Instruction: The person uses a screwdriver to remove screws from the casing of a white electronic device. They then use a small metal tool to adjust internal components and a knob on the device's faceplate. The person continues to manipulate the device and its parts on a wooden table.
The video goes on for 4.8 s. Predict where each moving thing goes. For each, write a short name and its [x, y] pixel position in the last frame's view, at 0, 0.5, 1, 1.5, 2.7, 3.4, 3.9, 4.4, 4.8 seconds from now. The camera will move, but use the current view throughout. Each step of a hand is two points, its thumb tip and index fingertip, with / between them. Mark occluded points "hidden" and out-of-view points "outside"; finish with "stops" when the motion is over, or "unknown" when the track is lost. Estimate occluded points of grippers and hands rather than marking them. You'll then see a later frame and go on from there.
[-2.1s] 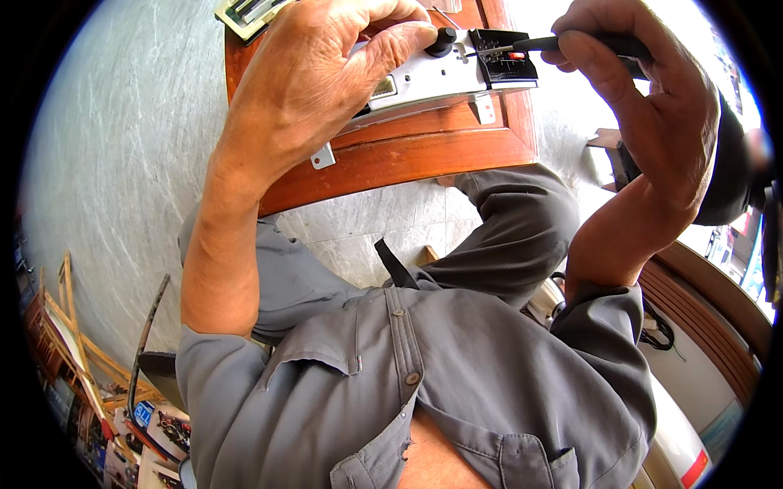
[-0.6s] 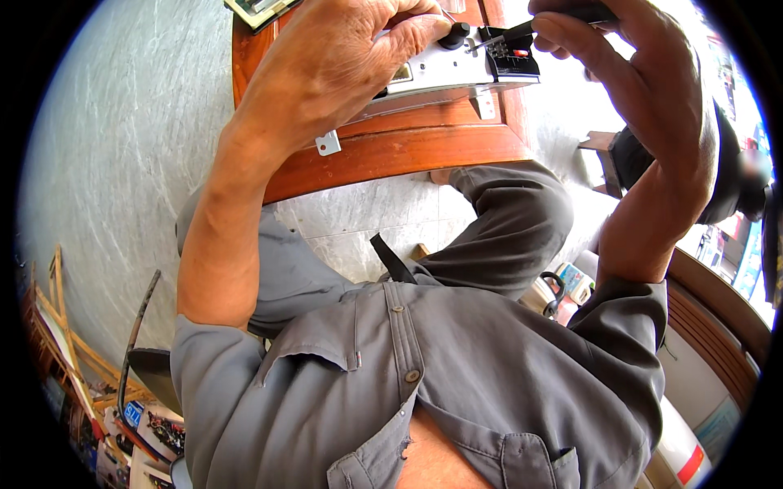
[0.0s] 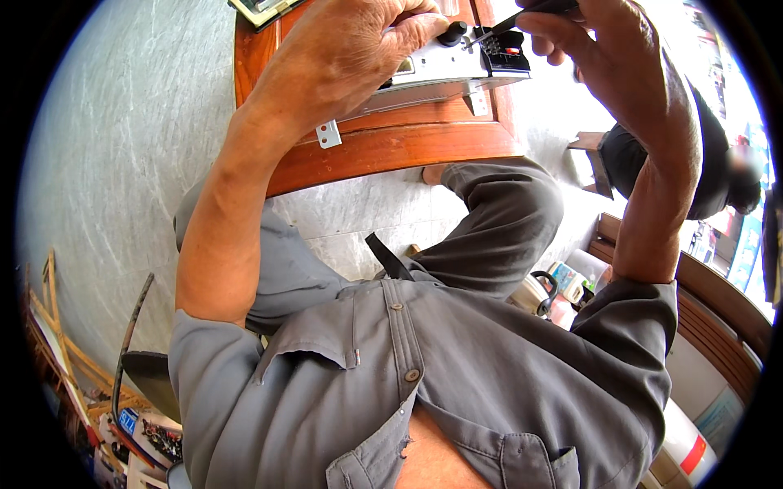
black precision screwdriver: [521, 17] [522, 12] [524, 15] [526, 14] [524, 20] [517, 30] [508, 28] [508, 29] outside
left hand: [449, 17]/[433, 27] [449, 12]/[431, 25] [452, 12]/[439, 26] [446, 14]/[430, 28] [437, 27]/[429, 20] outside/[442, 17] outside/[431, 13] outside/[396, 17] outside
right hand: [521, 16]/[542, 5] [518, 19]/outside [509, 20]/outside [514, 14]/outside [522, 17]/[551, 13] [560, 31]/[551, 18] [550, 27]/[564, 33] [531, 30]/[539, 23] outside

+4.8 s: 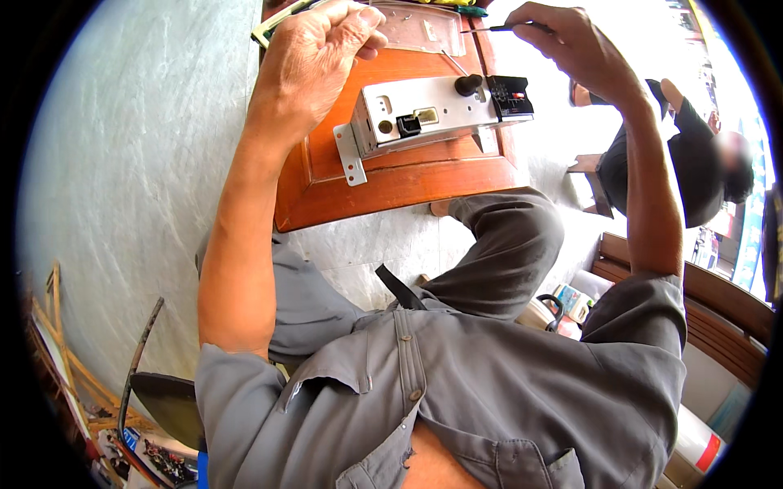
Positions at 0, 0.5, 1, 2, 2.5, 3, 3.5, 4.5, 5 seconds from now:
black precision screwdriver: [508, 27] [444, 7] [439, 9] [432, 4] [439, 6] [441, 7] [442, 8] [451, 26] [447, 28]
left hand: [387, 9]/[390, 24] outside/[365, 4] outside/[362, 1] outside outside/[367, 0] outside/[367, 5] outside/[367, 5] outside/[379, 13] [374, 3]/[378, 14]
right hand: [530, 27]/[526, 26] [449, 6]/outside [443, 10]/[443, 7] [438, 5]/outside [442, 7]/[445, 6] [442, 9]/[445, 7] [443, 9]/[443, 6] [455, 29]/[451, 26] [454, 32]/[450, 30]

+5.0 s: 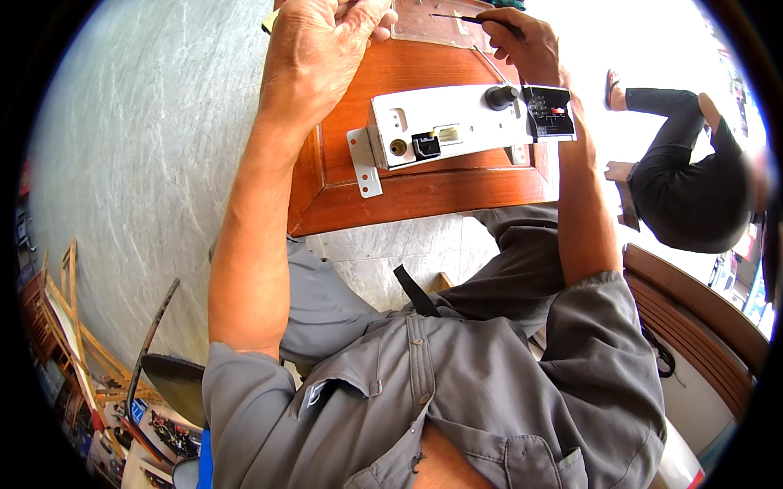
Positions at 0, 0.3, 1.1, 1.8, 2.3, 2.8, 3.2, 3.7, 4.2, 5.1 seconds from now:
black precision screwdriver: [480, 21] [492, 14] [507, 9] [515, 2] [520, 11] [517, 15] [516, 17] [517, 18] [527, 13] [536, 63]
tiny dark screw: hidden hidden hidden hidden [431, 7] [431, 13] [432, 17] [434, 17] [441, 20] [456, 82]
left hand: outside/[398, 5] [413, 1]/[414, 6] [436, 1]/outside [424, 10]/[424, 4] [423, 24]/[426, 11] [424, 28]/[425, 15] [427, 30]/[427, 17] [429, 31]/[429, 16] [436, 32]/[435, 22] [454, 92]/[457, 78]
right hand: [487, 26]/[482, 23] [506, 21]/[496, 13] [518, 17]/[504, 6] [539, 13]/[527, 6] [537, 14]/[536, 8] [532, 15]/[530, 10] [532, 17]/[530, 11] [531, 19]/[529, 12] [541, 4]/outside [553, 29]/[576, 6]

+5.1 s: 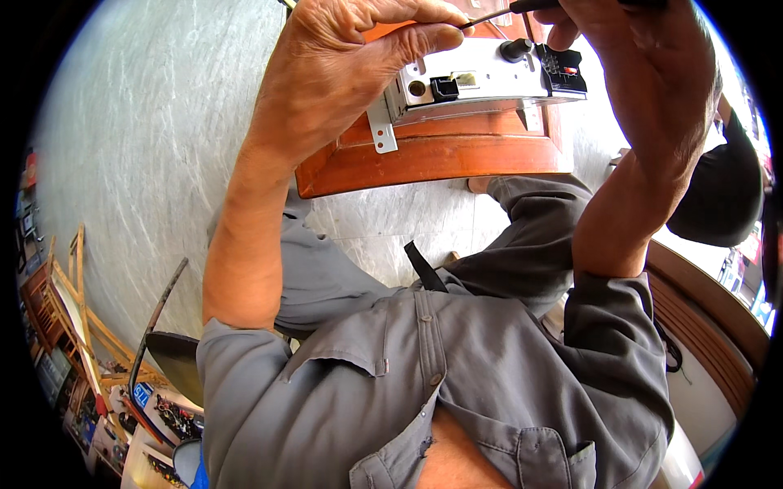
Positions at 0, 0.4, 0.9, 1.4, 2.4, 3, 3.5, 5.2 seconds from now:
black precision screwdriver: [538, 4] [479, 38] hidden hidden hidden hidden hidden hidden
tiny dark screw: [464, 26] [440, 55] hidden hidden hidden hidden hidden hidden
left hand: [462, 38]/[465, 29] [433, 59]/[444, 48] [407, 56]/[421, 48] [425, 55]/[430, 43] [410, 52]/[408, 45] [422, 54]/[420, 44] [420, 52]/[414, 44] [419, 30]/[429, 37]
right hand: outside outside outside [528, 11]/outside [519, 22]/outside [507, 12]/outside outside outside/[503, 2]

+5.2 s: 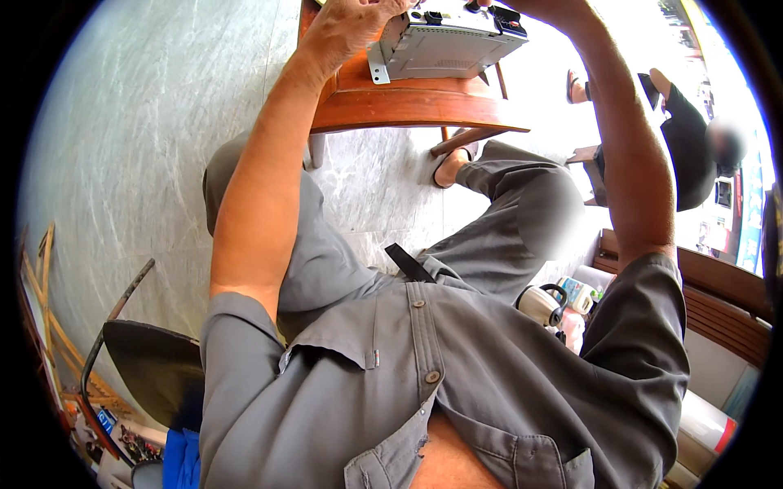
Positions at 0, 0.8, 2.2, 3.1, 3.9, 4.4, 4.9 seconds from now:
left hand: outside/[420, 4] outside outside [432, 40]/outside [428, 39]/outside [435, 42]/[414, 6] [432, 41]/[414, 0]

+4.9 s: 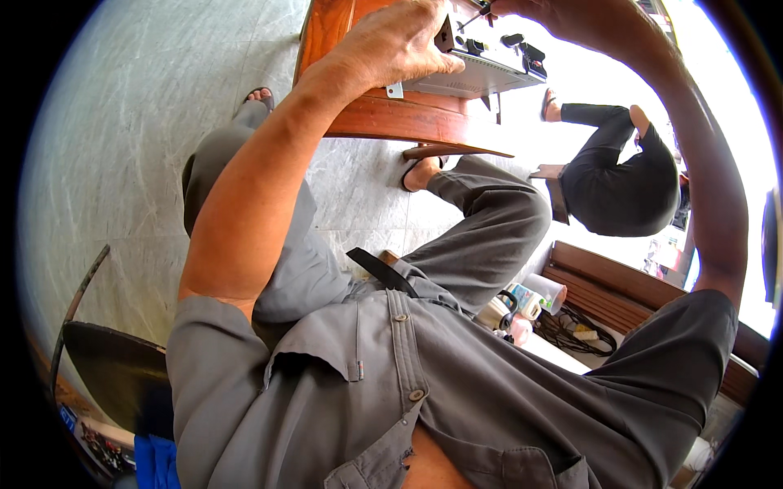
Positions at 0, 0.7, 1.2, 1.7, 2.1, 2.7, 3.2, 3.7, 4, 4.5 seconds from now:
white metal electronic device with black knob: [471, 62] [471, 62] [471, 62] [468, 64] [464, 80] [464, 90] [461, 94] [455, 90] [453, 70] [438, 67]
black precision screwdriver: [485, 11] [485, 14] [520, 39] [541, 57] [553, 69] [559, 74] [561, 76] [555, 73] [546, 54] [559, 45]
left hand: [457, 65]/[451, 18] [458, 61]/[443, 24] [458, 69]/[463, 7] [459, 77]/[461, 22] [457, 95]/[470, 35] [448, 101]/[476, 41] [453, 100]/[477, 43] [456, 95]/[475, 38] [472, 84]/[469, 27] outside
right hand: [499, 2]/outside [498, 5]/[516, 6] [594, 19]/[581, 21] [552, 55]/[534, 56] [551, 80]/[533, 68] [555, 88]/[538, 72] [558, 89]/[541, 79] [552, 84]/[535, 73] [547, 62]/[526, 58] [558, 54]/[540, 45]

